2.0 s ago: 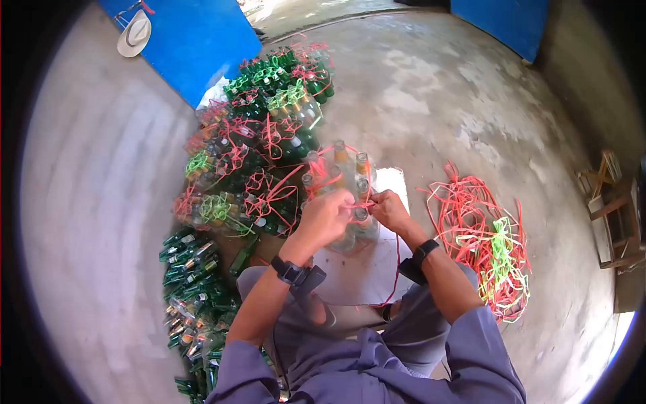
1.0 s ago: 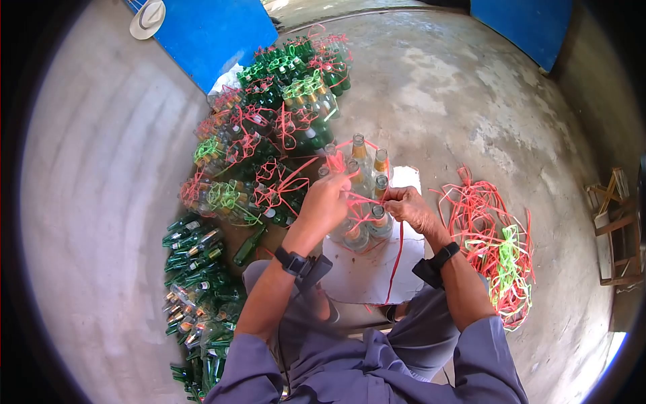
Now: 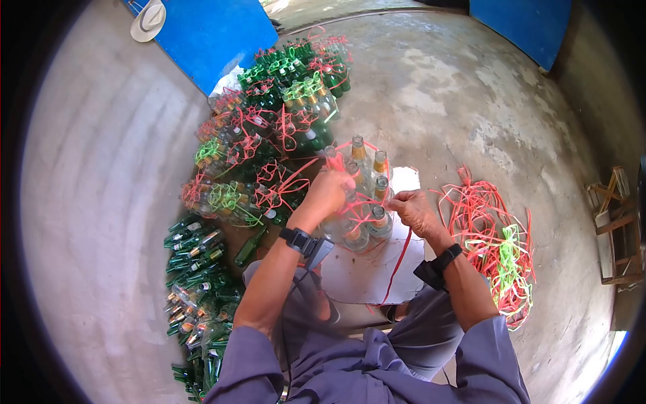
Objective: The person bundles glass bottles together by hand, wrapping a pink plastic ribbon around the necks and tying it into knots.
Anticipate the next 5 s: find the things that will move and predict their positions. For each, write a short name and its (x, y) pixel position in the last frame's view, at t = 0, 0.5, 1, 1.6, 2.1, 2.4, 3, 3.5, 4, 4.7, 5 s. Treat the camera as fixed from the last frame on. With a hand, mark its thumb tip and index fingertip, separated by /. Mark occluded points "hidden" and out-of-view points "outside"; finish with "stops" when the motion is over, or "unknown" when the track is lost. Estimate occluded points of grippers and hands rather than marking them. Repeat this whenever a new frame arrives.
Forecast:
pink plastic ribbon: (373, 202) (392, 207) (394, 204) (380, 185) (382, 185) (389, 191) (384, 194) (380, 201) (379, 200) (369, 200) (381, 196)
left hand: (340, 191)/(351, 187) (390, 218)/(389, 208) (386, 216)/(385, 206) (384, 218)/(384, 210) (383, 218)/(385, 209) (383, 219)/(385, 208) (367, 246)/(326, 220) (337, 227)/(318, 189) (343, 224)/(314, 190) (311, 211)/(308, 197) (373, 201)/(376, 177)
right hand: (387, 205)/(386, 209) (390, 205)/(393, 212) (402, 205)/(405, 210) (376, 172)/(382, 172) (384, 176)/(395, 177) (392, 179)/(397, 186) (391, 181)/(397, 191) (392, 196)/(386, 207) (390, 197)/(389, 203) (387, 198)/(389, 202) (384, 195)/(385, 201)

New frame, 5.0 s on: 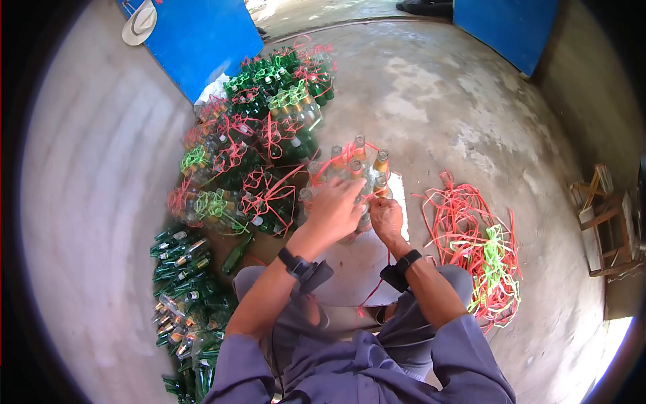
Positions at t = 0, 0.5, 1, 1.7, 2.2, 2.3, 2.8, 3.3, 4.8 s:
pink plastic ribbon: (367, 199) (368, 197) (370, 196) (362, 191) (365, 194) (365, 194) (370, 210) (377, 213) (373, 223)
left hand: (361, 204)/(363, 181) (366, 204)/(369, 175) (366, 191)/(368, 175) (353, 155)/(356, 155) (351, 153)/(356, 159) (351, 155)/(356, 160) (370, 206)/(368, 168) (361, 203)/(367, 174) (362, 247)/(373, 228)
right hand: (370, 199)/(370, 205) (364, 200)/(368, 205) (366, 199)/(372, 209) (369, 195)/(363, 204) (371, 199)/(368, 213) (371, 202)/(369, 214) (374, 215)/(374, 228) (383, 223)/(383, 237) (375, 234)/(374, 251)

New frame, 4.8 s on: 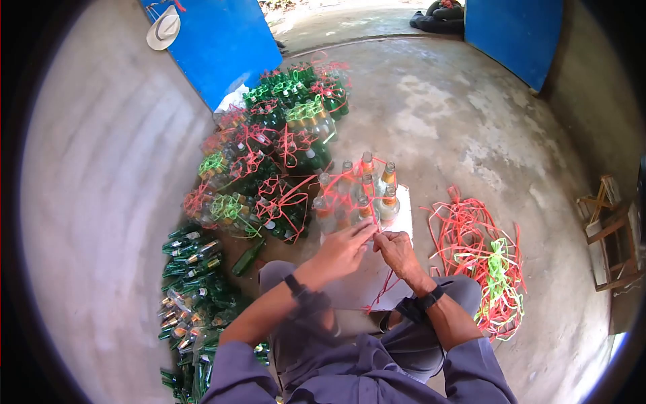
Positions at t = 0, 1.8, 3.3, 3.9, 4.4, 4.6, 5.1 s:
bundle of clear glass bottles: (356, 199) (362, 213) (357, 216) (341, 217) stops
pink plastic ribbon: (376, 224) (364, 249) (365, 246) (339, 249) (361, 272) (361, 269) (342, 252)
left hand: (365, 246)/(375, 228) (345, 242)/(340, 246) (333, 245)/(333, 255) (342, 266)/(340, 263) (346, 270)/(344, 265) (347, 272)/(343, 266) (342, 274)/(342, 270)
right hand: (377, 235)/(376, 251) (383, 252)/(379, 254) (371, 268)/(373, 275) (342, 246)/(348, 258) (369, 278)/(366, 286) (374, 261)/(374, 267) (340, 247)/(338, 252)

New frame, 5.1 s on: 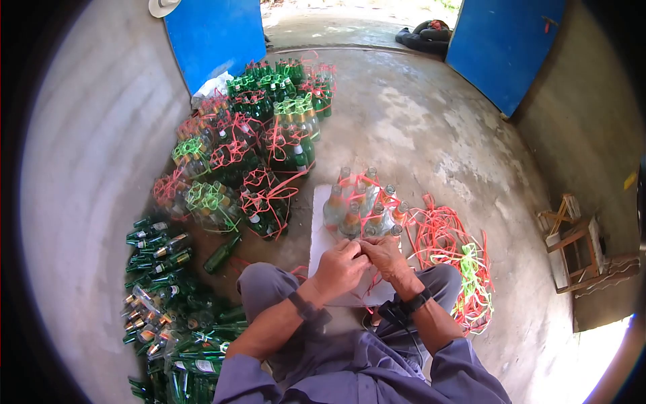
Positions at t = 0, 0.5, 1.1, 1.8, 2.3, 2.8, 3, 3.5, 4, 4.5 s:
bundle of clear glass bottles: (363, 212) (361, 210) (361, 209) (364, 211) (366, 212) (373, 208) (374, 208) stops
pink plastic ribbon: (361, 243) (364, 234) (366, 237) (380, 228) (381, 235) (382, 233) (388, 234) (385, 234) (383, 230) (377, 225)
left hand: (365, 264)/(367, 260) (361, 249)/(358, 236) (377, 239)/(375, 224) (372, 244)/(370, 233) (369, 242)/(368, 229) (376, 235)/(378, 225) (390, 241)/(397, 221) (386, 238)/(397, 220) (385, 225)/(383, 220) (372, 202)/(373, 203)
right hand: (358, 239)/(353, 245) (367, 234)/(364, 242) (361, 243)/(365, 250) (390, 231)/(386, 238) (390, 238)/(386, 242) (380, 237)/(373, 250) (378, 235)/(371, 240) (377, 232)/(368, 239) (376, 236)/(369, 246) (378, 238)/(371, 246)

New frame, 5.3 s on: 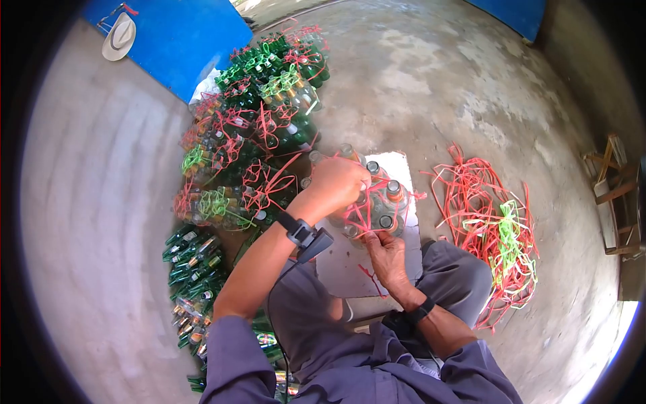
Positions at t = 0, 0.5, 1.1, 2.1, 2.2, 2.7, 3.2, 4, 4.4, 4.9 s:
bundle of clear glass bottles: (356, 196) (357, 199) (343, 207) (340, 209) (340, 209) (345, 207) stops
pink plastic ribbon: (366, 217) (373, 227) (382, 237) (381, 241) (379, 241) (383, 245) (382, 251) (385, 268) (386, 273) (388, 278)
left hand: (361, 185)/(365, 185) (360, 201)/(363, 194) (369, 234)/(367, 195) (362, 226)/(364, 195) (363, 227)/(372, 203) (370, 232)/(374, 226) (371, 236)/(372, 231) (372, 230)/(373, 229) stops
right hand: (368, 231)/(361, 240) (384, 240)/(380, 252) (384, 241)/(383, 256) (388, 253)/(389, 269) (387, 254)/(389, 268) (393, 251)/(392, 263) (390, 264)/(383, 272) (393, 311)/(386, 314) (396, 319)/(391, 324) (405, 337)/(398, 344)

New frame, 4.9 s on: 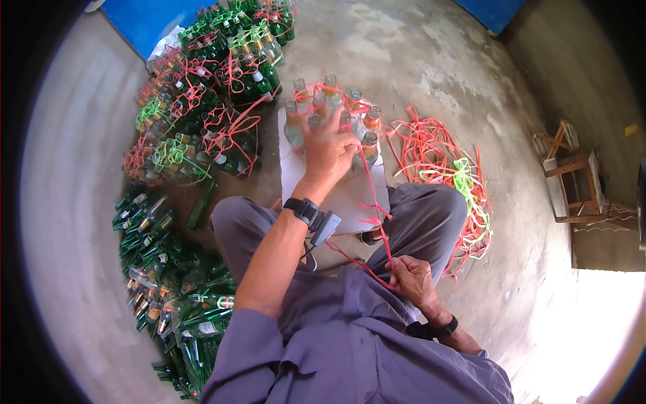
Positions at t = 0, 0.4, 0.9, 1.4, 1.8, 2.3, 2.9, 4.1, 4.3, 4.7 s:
pink plastic ribbon: (373, 194) (371, 185) (363, 169) (367, 164) (371, 156) (370, 159) (376, 178) (375, 184) stops
right hand: (395, 258)/(387, 268) (392, 208)/(395, 189) (363, 176)/(363, 173) (369, 175)/(363, 180) (383, 168)/(389, 173) (383, 175)/(386, 182) (394, 205)/(382, 215) (393, 214)/(383, 229) (393, 216)/(389, 231) (386, 226)/(383, 239)

